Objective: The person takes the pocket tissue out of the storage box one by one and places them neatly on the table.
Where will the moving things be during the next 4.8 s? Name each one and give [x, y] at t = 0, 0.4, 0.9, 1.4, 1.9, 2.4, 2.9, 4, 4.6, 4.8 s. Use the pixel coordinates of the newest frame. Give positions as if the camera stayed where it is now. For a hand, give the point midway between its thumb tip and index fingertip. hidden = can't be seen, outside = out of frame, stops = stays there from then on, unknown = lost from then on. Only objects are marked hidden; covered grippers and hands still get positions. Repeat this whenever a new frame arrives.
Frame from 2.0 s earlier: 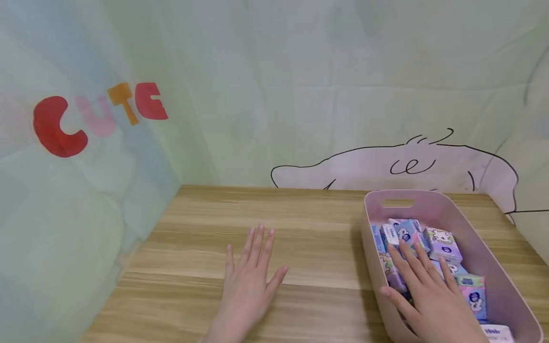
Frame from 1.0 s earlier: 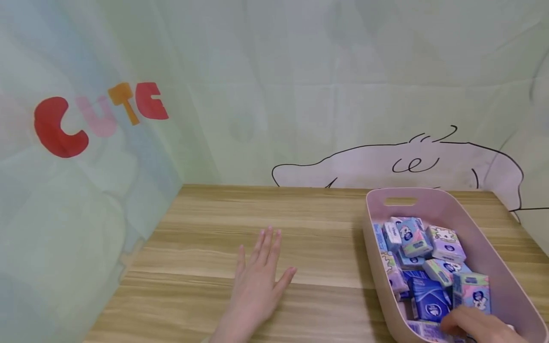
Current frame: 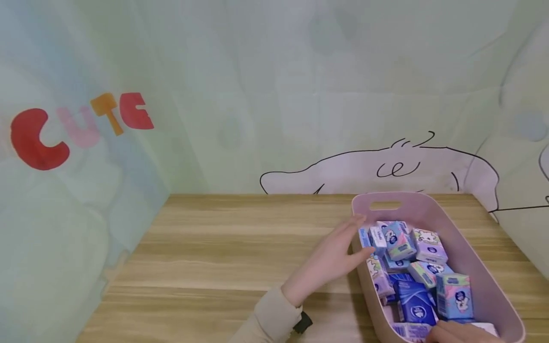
blue and pink cartoon tissue pack: [377, 237] [377, 237] [383, 237] [389, 237] [372, 217] [311, 206] [296, 224] [319, 235] stops
left hand: [358, 230] [377, 231] [369, 242] [371, 239] [363, 214] [300, 206] [288, 220] [307, 235] [307, 231] [307, 229]

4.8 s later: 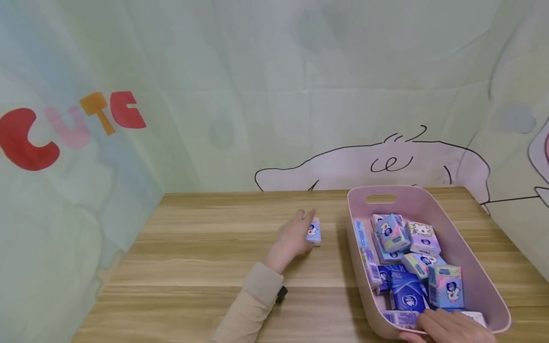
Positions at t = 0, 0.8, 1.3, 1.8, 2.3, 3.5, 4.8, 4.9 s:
blue and green cartoon tissue pack: [390, 232] [390, 232] [390, 232] [400, 237] [401, 238] [331, 180] [291, 227] [291, 227]
left hand: [303, 225] [368, 208] [383, 231] [387, 239] [382, 235] [325, 181] [286, 225] [287, 226]

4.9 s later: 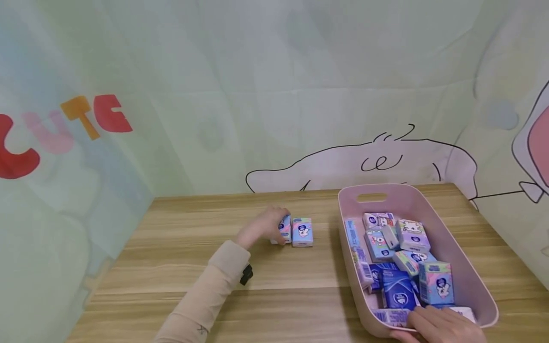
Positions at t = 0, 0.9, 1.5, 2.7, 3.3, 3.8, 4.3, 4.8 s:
light blue cartoon tissue pack: [352, 233] [352, 233] [352, 233] [352, 233] [351, 248] [358, 238] [365, 228] [294, 226]
left hand: [278, 227] [280, 229] [300, 215] [351, 232] [341, 239] unknown
right hand: [387, 338] [386, 337] [387, 336] [400, 299] [451, 257] [444, 262] stops

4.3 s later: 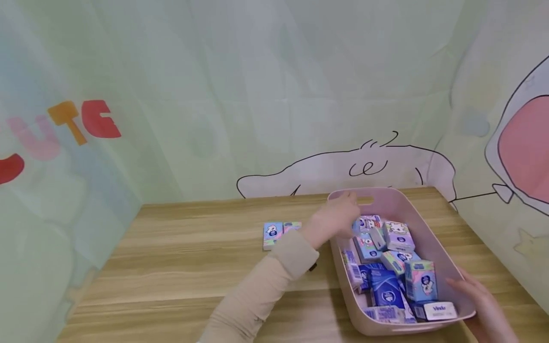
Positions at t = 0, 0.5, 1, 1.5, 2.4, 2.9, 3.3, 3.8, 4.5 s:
light blue cartoon tissue pack: [355, 226] [289, 225] [250, 235] [251, 234] [254, 235] stops
left hand: [344, 225] [281, 222] [238, 234] [239, 232] [241, 231] [257, 208] [335, 206] [373, 228] [386, 234]

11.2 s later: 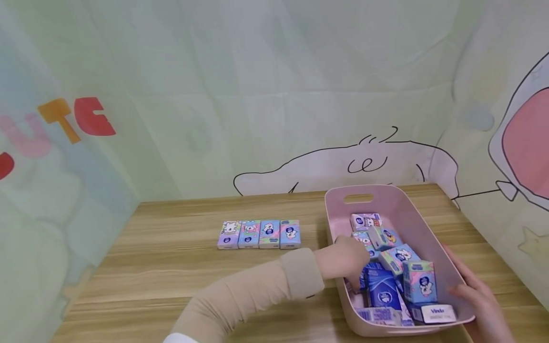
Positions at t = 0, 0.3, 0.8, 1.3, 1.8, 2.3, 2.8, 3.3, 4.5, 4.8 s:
purple tissue pack with red-haired character: [351, 284] [351, 279] [357, 229] [319, 215] [292, 242] [290, 255] [291, 259] stops
left hand: [346, 277] [347, 271] [352, 226] [308, 212] [279, 240] [278, 251] [280, 256] [279, 257] [279, 255] [300, 243]

